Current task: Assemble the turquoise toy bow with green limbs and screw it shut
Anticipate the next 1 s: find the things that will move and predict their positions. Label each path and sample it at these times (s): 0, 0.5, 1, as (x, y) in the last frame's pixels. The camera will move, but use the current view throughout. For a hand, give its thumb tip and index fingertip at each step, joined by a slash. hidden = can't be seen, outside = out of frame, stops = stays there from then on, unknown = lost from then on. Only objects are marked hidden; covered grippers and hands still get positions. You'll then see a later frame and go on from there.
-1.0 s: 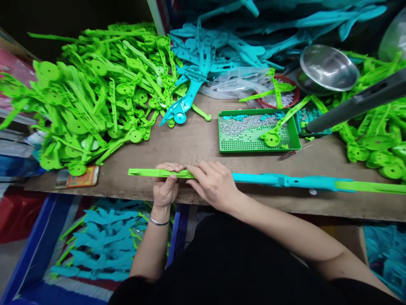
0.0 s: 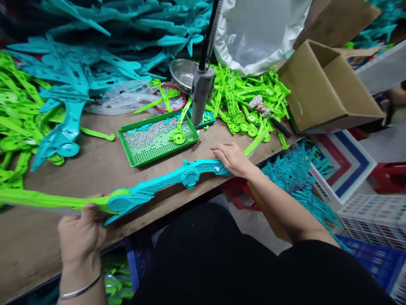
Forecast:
turquoise toy bow with green limbs: (189, 175) (179, 181) (178, 178)
left hand: (105, 198)/(99, 201) (97, 212)/(98, 215) (87, 209)/(80, 227)
right hand: (213, 151)/(210, 151) (200, 156)/(202, 160) (230, 173)/(228, 163)

